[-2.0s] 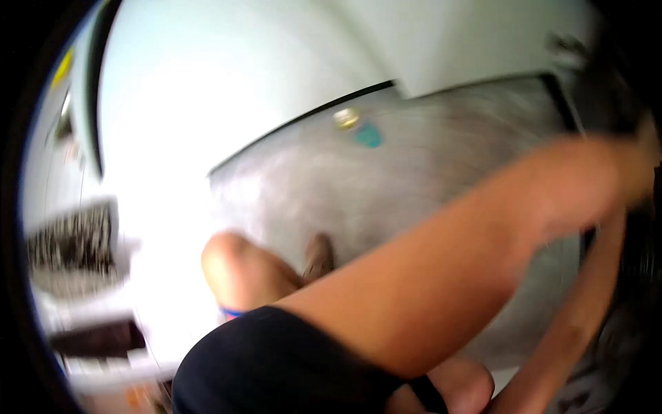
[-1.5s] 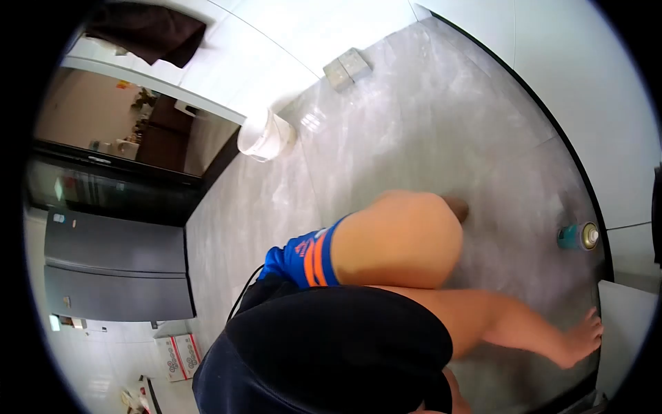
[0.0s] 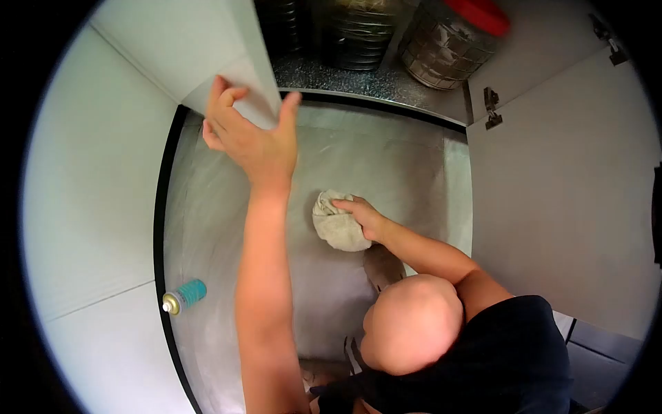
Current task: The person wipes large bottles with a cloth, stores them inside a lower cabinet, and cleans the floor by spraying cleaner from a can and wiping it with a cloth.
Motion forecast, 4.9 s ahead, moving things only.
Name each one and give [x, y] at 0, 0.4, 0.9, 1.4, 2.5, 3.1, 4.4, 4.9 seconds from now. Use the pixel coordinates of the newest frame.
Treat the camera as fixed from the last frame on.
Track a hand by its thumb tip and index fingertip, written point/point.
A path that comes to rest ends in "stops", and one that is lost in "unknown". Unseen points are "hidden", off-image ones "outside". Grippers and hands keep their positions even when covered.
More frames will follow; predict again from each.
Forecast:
beige cleaning cloth: [337, 221] [350, 221] [414, 275] [473, 325] [454, 182] [440, 146] [250, 271] [268, 119]
white cabinet door: [202, 52] [222, 20] outside [282, 35] stops
white cabinet door with black handle: [564, 197] [564, 197] [564, 197] [595, 224] [428, 66] stops
left hand: [290, 99]/[241, 78] [307, 73]/[264, 20] [294, 69]/[269, 22] [234, 219]/[219, 195] [268, 270]/[264, 252] [240, 372]/[234, 350] outside [161, 356]/[171, 369]
right hand: [334, 199]/[327, 203] [348, 198]/[343, 197] [441, 298]/[440, 291] [474, 317]/[491, 290] [458, 157]/[447, 161] [418, 136]/[431, 131] [269, 287]/[252, 290] [253, 123]/[254, 110]

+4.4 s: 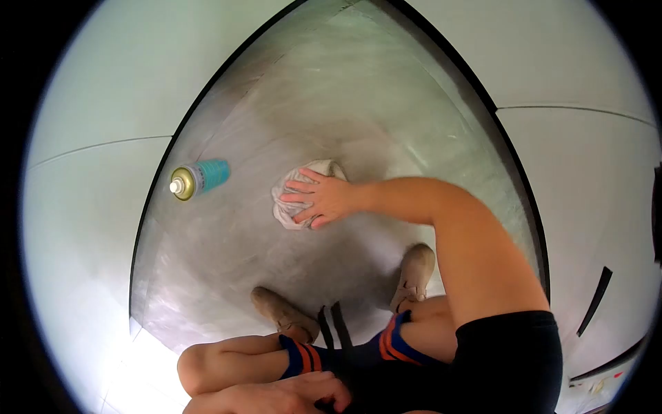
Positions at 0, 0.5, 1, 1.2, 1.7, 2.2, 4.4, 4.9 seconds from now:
beige cleaning cloth: [306, 195] [431, 66] [391, 41] [328, 57] [306, 91] [340, 12] hidden [345, 192]
left hand: outside outside [319, 384]/[299, 374] [326, 380]/[305, 370] [349, 399]/[325, 386] [298, 400]/[288, 385] unknown
right hand: [318, 225]/[296, 217] [412, 56]/[420, 44] [360, 53]/[372, 34] [320, 73]/[319, 53] [299, 98]/[304, 71] [311, 10]/outside unknown

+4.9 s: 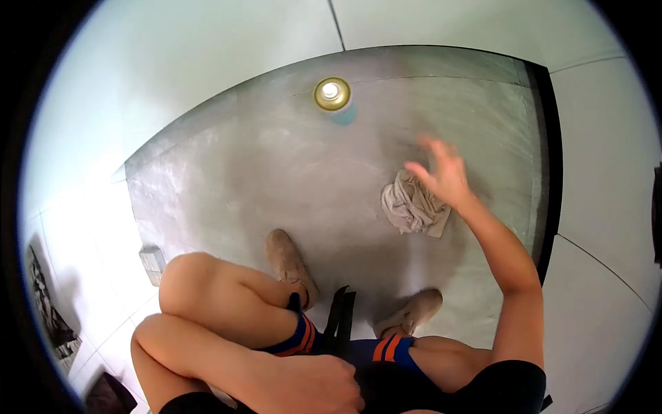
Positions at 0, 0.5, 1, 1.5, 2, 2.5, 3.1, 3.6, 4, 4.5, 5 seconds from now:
beige cleaning cloth: [414, 204] [414, 204] [414, 204] [414, 204] [414, 204] [414, 204] [414, 204] [407, 197] [516, 145] [500, 118] [503, 139]
teal spray can: [336, 101] [353, 107] [517, 168] [521, 148] [520, 147] [501, 140] [302, 163] stops
left hand: [385, 364]/[341, 394] [234, 410]/[235, 387] outside [328, 399]/[322, 403] [321, 400]/[319, 397] [325, 397]/[321, 397] outside outside [490, 331]/[480, 328] [502, 275]/[505, 281] [489, 307]/[479, 305]
right hand: [405, 176]/[412, 145] [332, 98]/[383, 42] [510, 147]/[538, 126] [513, 131]/[532, 111] [511, 130]/[530, 108] [487, 130]/[515, 98] [302, 188]/[301, 145] [416, 225]/[411, 197] [517, 149]/[524, 134] [510, 124]/[511, 110] [510, 134]/[514, 126]

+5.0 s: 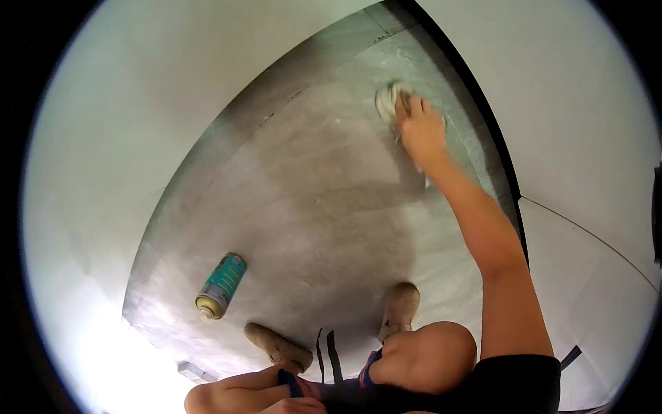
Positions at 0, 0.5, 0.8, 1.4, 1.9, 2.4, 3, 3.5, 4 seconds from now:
beige cleaning cloth: [405, 112] [401, 86] [404, 84] [406, 111] [403, 84] [401, 88] [399, 156] [396, 83] [303, 220]
left hand: outside outside outside outside outside outside outside [358, 400]/[357, 396] outside
right hand: [403, 115]/[403, 100] [399, 94]/[403, 81] [406, 98]/[405, 81] [407, 111]/[404, 98] [399, 101]/[402, 85] [397, 101]/[399, 90] [399, 166]/[399, 143] [368, 77]/[391, 55] [301, 248]/[279, 236]

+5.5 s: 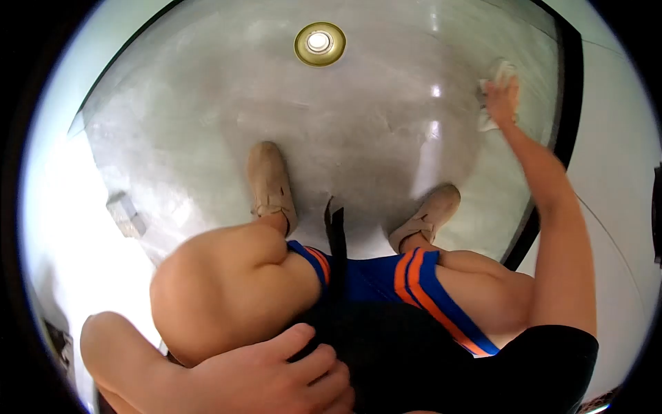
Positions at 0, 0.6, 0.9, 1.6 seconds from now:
beige cleaning cloth: [499, 96] [376, 120] [492, 141] [429, 137]
left hand: [318, 410]/[325, 391] [278, 376]/[289, 364] [259, 375]/[281, 359] [369, 391]/[375, 373]
right hand: [486, 82]/[500, 70] [361, 131]/[359, 107] [490, 130]/[501, 123] [418, 140]/[421, 124]

